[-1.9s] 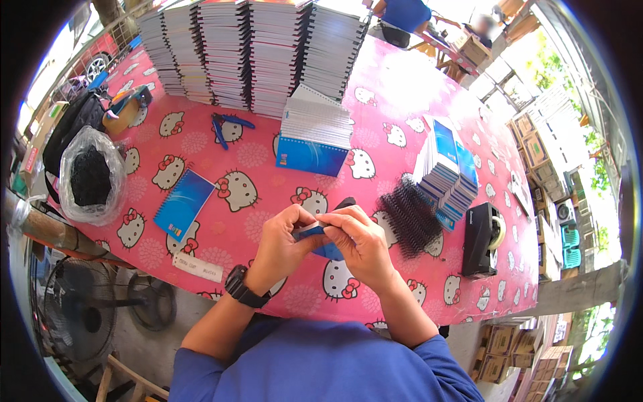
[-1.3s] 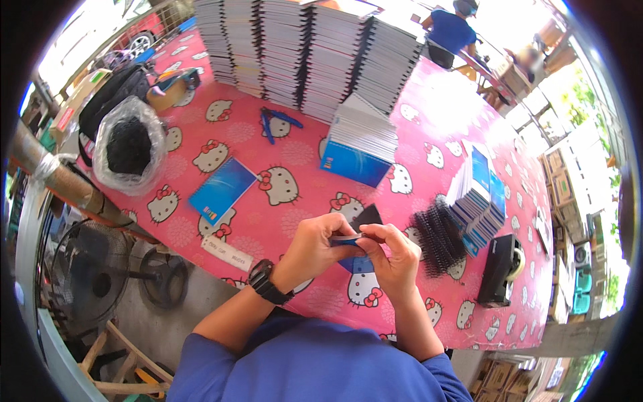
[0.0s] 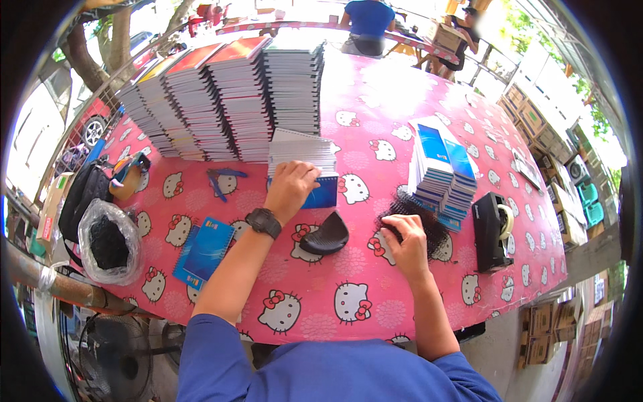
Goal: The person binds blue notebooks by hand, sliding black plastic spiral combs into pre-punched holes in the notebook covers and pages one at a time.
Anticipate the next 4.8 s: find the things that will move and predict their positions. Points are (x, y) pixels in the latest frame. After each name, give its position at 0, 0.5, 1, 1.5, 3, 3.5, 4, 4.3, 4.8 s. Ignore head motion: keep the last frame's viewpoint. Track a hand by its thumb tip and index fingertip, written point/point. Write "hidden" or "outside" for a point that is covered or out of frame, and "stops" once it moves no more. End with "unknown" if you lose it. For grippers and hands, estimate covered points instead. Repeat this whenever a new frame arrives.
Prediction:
black curved rubber pad: (327, 235) (327, 235) (327, 235) (327, 235) (345, 255) (348, 253) (331, 262) (325, 240) (338, 233)
small blue notebook: (309, 192) (316, 266) (300, 268) (300, 267) (310, 272) (312, 269) (312, 270) (321, 271) (327, 267)
black plastic spiral coil: hidden (412, 228) (355, 254) (360, 264) (368, 288) (358, 281) (347, 284) (337, 272) (338, 270)
left hand: (316, 184)/(320, 171) (313, 271)/(317, 262) (316, 275)/(319, 268) (317, 273)/(319, 265) (323, 278)/(318, 271) (318, 271)/(297, 246) (321, 273)/(300, 253) (326, 275)/(303, 255) (339, 270)/(326, 255)
right hand: (382, 232)/(385, 220) (412, 218)/(413, 213) (340, 256)/(338, 242) (358, 267)/(354, 258) (369, 268)/(353, 257) (357, 268)/(349, 252) (340, 265)/(334, 250) (336, 264)/(336, 241) (328, 269)/(332, 252)

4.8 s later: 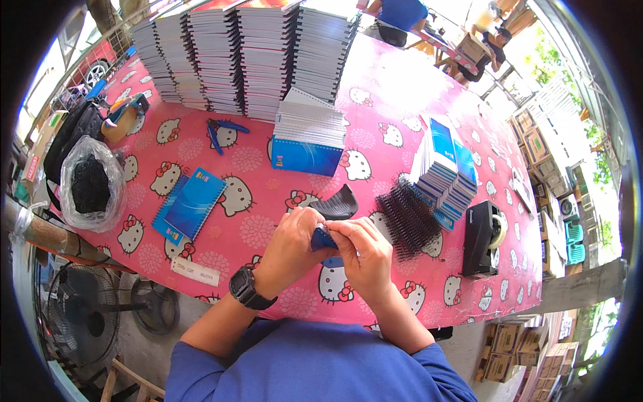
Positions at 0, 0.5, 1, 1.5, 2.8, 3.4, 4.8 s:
small blue notebook: (323, 239) (333, 246) (321, 265) (193, 197) (178, 198) stops
small blue notebook: (305, 157) (305, 157) (305, 157) (305, 157) (308, 235) (306, 236) (298, 239)
black plastic spiral coil: (331, 245) (335, 243) (341, 267) hidden (193, 203) stops
black plastic spiral coil: hidden hidden hidden hidden (399, 218) (363, 230) (358, 270)
left hand: (330, 246)/(321, 227) (329, 247)/(318, 228) (321, 248)/(314, 237) (172, 203)/(159, 199) (307, 237)/(313, 230) (319, 243)/(322, 234) (335, 257)/(333, 244)
right hand: (322, 241)/(330, 225) (313, 245)/(328, 228) (319, 240)/(329, 232) (322, 225)/(343, 178) (391, 220)/(395, 216) (355, 234)/(352, 216) (328, 230)/(337, 195)

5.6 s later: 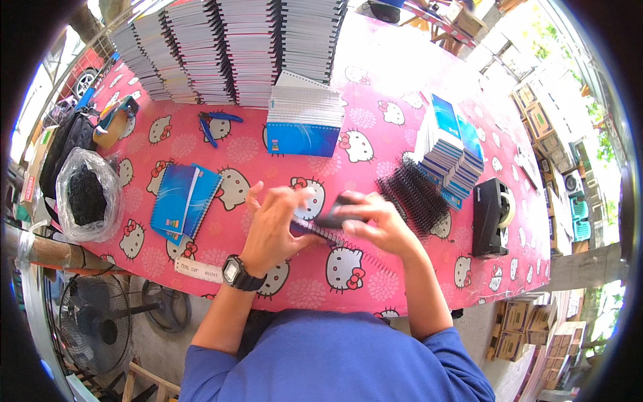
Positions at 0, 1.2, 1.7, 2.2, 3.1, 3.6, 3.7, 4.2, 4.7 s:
black curved rubber pad: (340, 211) (323, 189) (345, 191) stops
small blue notebook: (306, 225) (310, 229) (322, 235) (304, 243) (179, 215) (192, 203) (187, 198) (182, 200) (182, 200)
black plastic spiral coil: (360, 252) (328, 226) (328, 223) (282, 215) (202, 201) (208, 207) (206, 208) (199, 208) (191, 209)
left hand: (318, 238)/(311, 199) (311, 227)/(291, 208) (321, 226)/(306, 217) (315, 235)/(302, 226) (188, 183)/(183, 173) (202, 177)/(181, 155) (216, 190)/(182, 159) (212, 192)/(191, 142) (297, 128)/(301, 118)
right hand: (353, 239)/(340, 220) (322, 210)/(324, 184) (315, 228)/(321, 207) (308, 236)/(319, 222) (316, 224)/(335, 164) (356, 224)/(366, 198) (359, 223)/(366, 200) (359, 223)/(361, 212) (389, 207)/(393, 201)

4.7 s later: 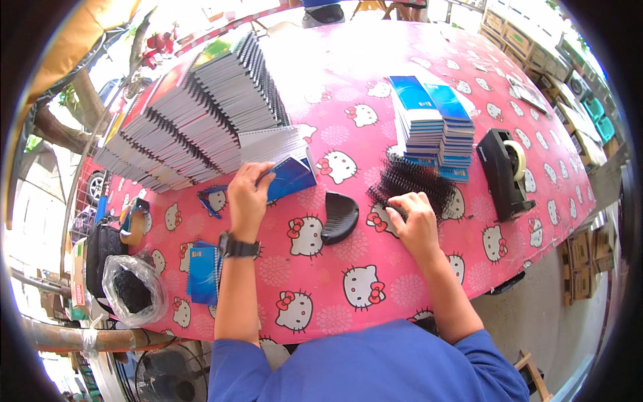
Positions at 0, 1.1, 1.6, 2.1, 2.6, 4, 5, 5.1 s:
black curved rubber pad: (340, 218) (340, 218) (340, 218) (338, 221) (349, 235) (356, 276) (356, 235) (348, 266)
small blue notebook: (286, 178) (306, 249) (301, 256) (300, 259) (313, 263) (322, 273) (316, 258) (318, 257)
black plastic spiral coil: (390, 204) (365, 236) (358, 246) (367, 248) (371, 261) (377, 287) (354, 256) (355, 259)
left hand: (273, 175)/(272, 166) (312, 254)/(323, 242) (330, 257)/(326, 243) (337, 263)/(331, 253) (331, 268)/(319, 263) (332, 279)/(315, 271) (321, 257)/(294, 247) (319, 254)/(298, 248)
right hand: (392, 210)/(394, 202) (360, 242)/(355, 233) (351, 244)/(340, 233) (348, 244)/(329, 206) (348, 248)/(343, 225) (372, 270)/(351, 258) (361, 269)/(347, 231) (362, 288)/(337, 265)

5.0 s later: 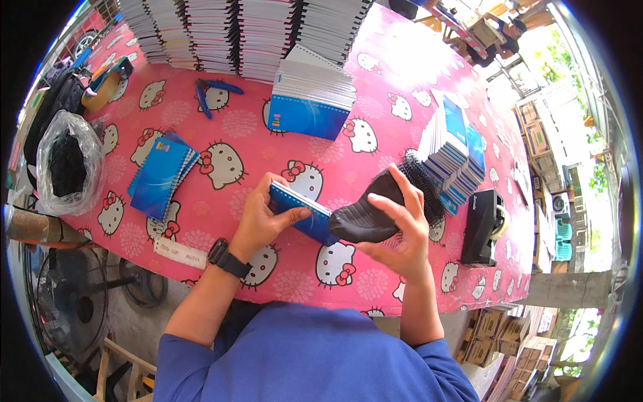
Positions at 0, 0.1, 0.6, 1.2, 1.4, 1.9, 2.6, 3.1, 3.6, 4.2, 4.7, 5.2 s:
black curved rubber pad: (370, 211) (339, 237) (362, 227) (361, 228) (359, 218) (365, 214) (361, 217) (365, 246) (362, 240) (342, 221) (348, 196) (352, 198)
small blue notebook: (304, 213) (304, 214) (302, 215) (296, 229) (288, 226) (305, 220) (307, 220) (297, 244) (313, 247) (316, 249) (317, 248) (322, 243)
black plastic spiral coil: (347, 230) (346, 233) (346, 242) (345, 254) (346, 262) (340, 276) (368, 243) (357, 273) (359, 265) (340, 259) (328, 251) (330, 240)
left hand: (311, 215)/(285, 191) (309, 211)/(287, 194) (304, 216)/(287, 196) (313, 233)/(316, 192) (305, 239)/(314, 201) (301, 236)/(310, 229) (302, 224)/(302, 208) (305, 256)/(305, 244) (316, 250)/(287, 213) (308, 253)/(290, 230) (314, 248)/(290, 226) (315, 245)/(309, 230)
right hand: (354, 246)/(362, 203) (337, 265)/(331, 232) (347, 260)/(340, 231) (395, 225)/(350, 218) (381, 225)/(350, 214) (392, 215)/(363, 204) (388, 212)/(350, 205) (371, 265)/(355, 248) (368, 260)/(351, 240) (343, 245)/(336, 224) (334, 214)/(350, 185) (314, 256)/(325, 235)

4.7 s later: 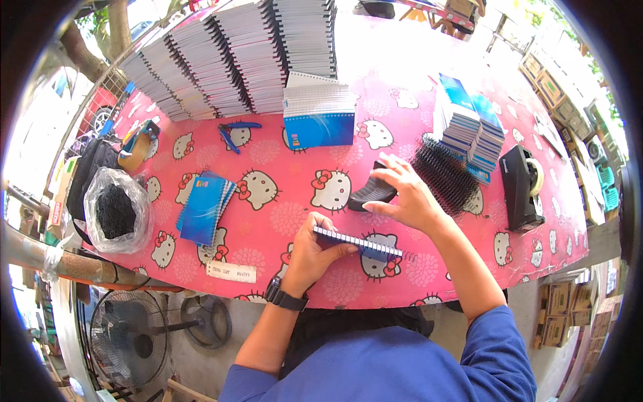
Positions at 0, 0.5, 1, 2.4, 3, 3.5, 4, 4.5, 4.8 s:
small blue notebook: (357, 244) (353, 230) (334, 238) (204, 207) (216, 201) (222, 206) (218, 213) (212, 213) (212, 213)
black plastic spiral coil: (368, 245) (359, 226) (344, 233) (225, 214) (231, 206) (240, 207) (234, 218) (228, 220) (228, 220)
left hand: (354, 245)/(327, 229) (349, 236)/(339, 222) (342, 242)/(329, 233) (196, 242)/(181, 209) (199, 245)/(190, 223) (207, 245)/(201, 226) (204, 245)/(195, 227) (198, 242)/(189, 223) (196, 240)/(188, 224)
right hand: (363, 207)/(372, 178) (345, 241)/(352, 220) (336, 248)/(345, 228) (238, 198)/(224, 186) (239, 211)/(230, 182) (251, 204)/(232, 184) (248, 210)/(226, 191) (250, 200)/(233, 189) (247, 196)/(236, 189)

